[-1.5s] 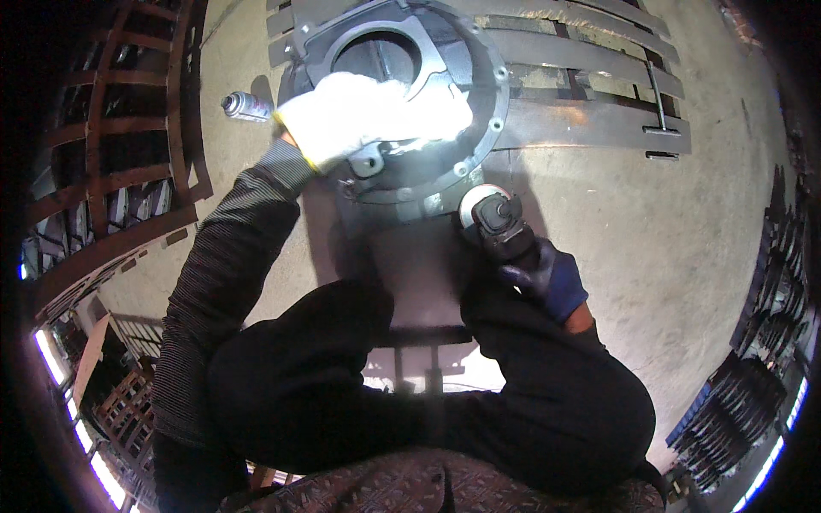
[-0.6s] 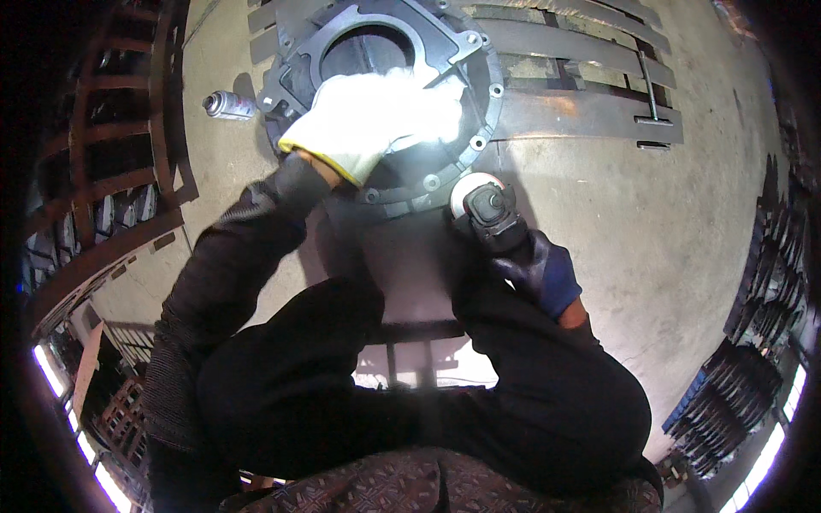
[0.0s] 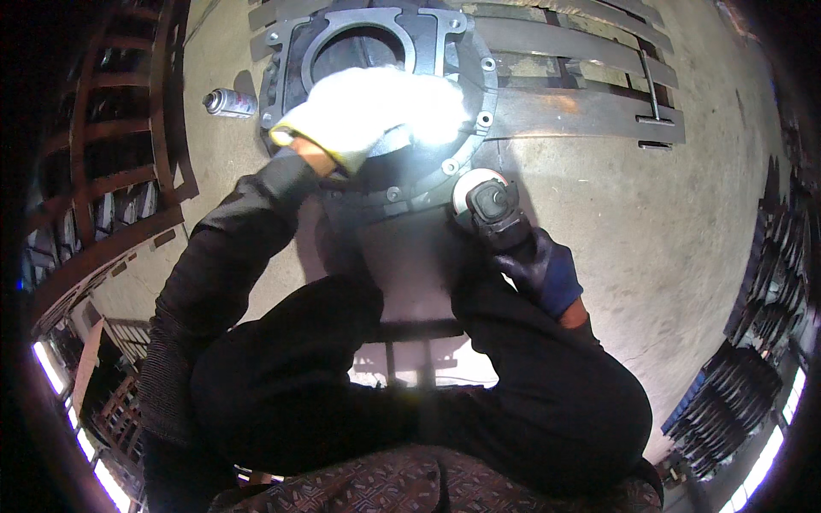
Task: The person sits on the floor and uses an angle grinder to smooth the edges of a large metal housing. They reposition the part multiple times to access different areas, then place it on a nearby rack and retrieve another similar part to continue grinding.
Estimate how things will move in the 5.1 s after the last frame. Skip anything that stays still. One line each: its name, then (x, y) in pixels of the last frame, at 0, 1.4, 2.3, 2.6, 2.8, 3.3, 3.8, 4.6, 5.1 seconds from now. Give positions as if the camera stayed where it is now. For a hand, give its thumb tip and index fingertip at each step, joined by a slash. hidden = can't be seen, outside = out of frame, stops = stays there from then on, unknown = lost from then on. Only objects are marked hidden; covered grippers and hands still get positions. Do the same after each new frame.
large round gray metal housing: (378, 90) (361, 104) (362, 91) (366, 89) stops
corded angle grinder: (502, 223) (473, 221) (491, 221) (487, 226) (493, 225) (488, 223) (474, 224) (498, 221) (501, 221)
left hand: (392, 113)/(411, 88) (414, 125)/(430, 102) (387, 115)/(397, 90) (372, 118)/(379, 90) (365, 110)/(388, 90) (386, 126)/(397, 105) (380, 122)/(379, 95) (361, 125)/(368, 97) (393, 136)/(395, 103)
right hand: (493, 261)/(514, 226) (473, 260)/(494, 213) (486, 261)/(507, 220) (484, 264)/(504, 222) (487, 263)/(509, 226) (483, 263)/(503, 221) (473, 262)/(494, 217) (489, 257)/(510, 221) (492, 256)/(514, 225)

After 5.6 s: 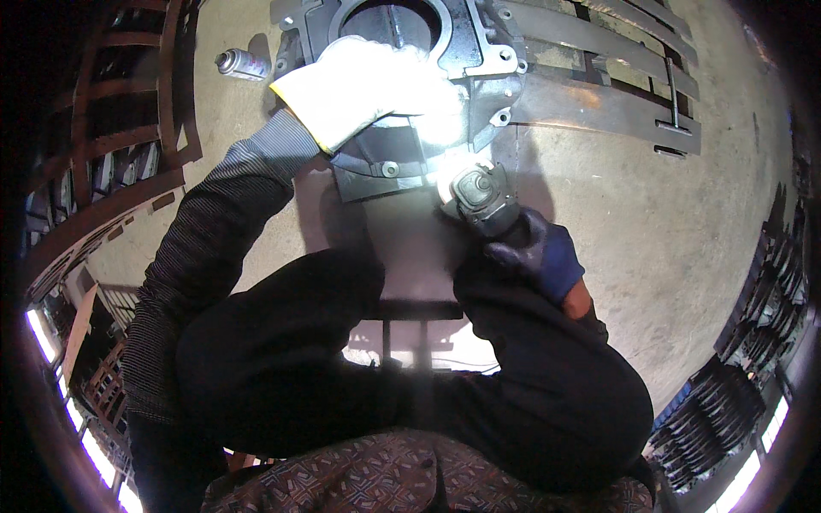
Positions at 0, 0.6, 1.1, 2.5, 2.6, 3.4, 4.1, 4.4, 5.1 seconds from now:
large round gray metal housing: (398, 64) (394, 63) (403, 64) (403, 71) (402, 71) (399, 73) (399, 80) (394, 71) (398, 147)
corded angle grinder: (491, 210) (480, 204) (573, 247) stops
left hand: (414, 96)/(417, 64) (417, 103)/(430, 65) (410, 103)/(380, 73) (409, 92)/(390, 66) (408, 95)/(386, 67) (392, 90)/(381, 59) (245, 81)/(253, 68) (274, 81)/(280, 81) (272, 187)/(270, 160)
right hand: (487, 250)/(509, 202) (493, 245)/(514, 206) (556, 266)/(554, 267) (536, 203)/(544, 189) (519, 191)/(530, 175) (458, 158)/(469, 129) (517, 92)/(514, 72) (518, 64)/(506, 53) (602, 173)/(595, 134)

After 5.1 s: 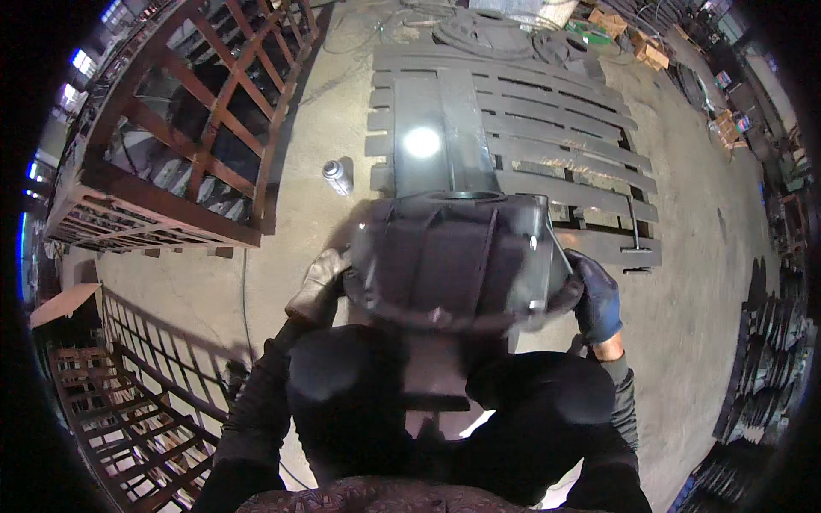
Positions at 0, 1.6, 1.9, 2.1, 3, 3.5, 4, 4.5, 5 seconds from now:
large round gray metal housing: (455, 260) (452, 247) (458, 226) (462, 224) (449, 206) (457, 205) (448, 204) stops
corded angle grinder: (555, 297) (555, 297) (555, 297) (555, 297) (555, 297) (593, 361) hidden outside (390, 436)
left hand: (346, 275)/(350, 255) (380, 195)/(382, 180) (362, 236)/(359, 222) (352, 238)/(364, 220) (366, 184)/(375, 179) (360, 175)/(371, 174) (618, 460)/(639, 436) (550, 431)/(573, 415) (534, 354)/(545, 330)
right hand: (571, 274)/(567, 253) (527, 277)/(542, 266) (520, 156)/(529, 142) (543, 182)/(564, 162) (581, 323)/(595, 319) (580, 383)/(584, 384) (673, 476)/(669, 412) (553, 400)/(552, 378) (520, 365)/(508, 344)

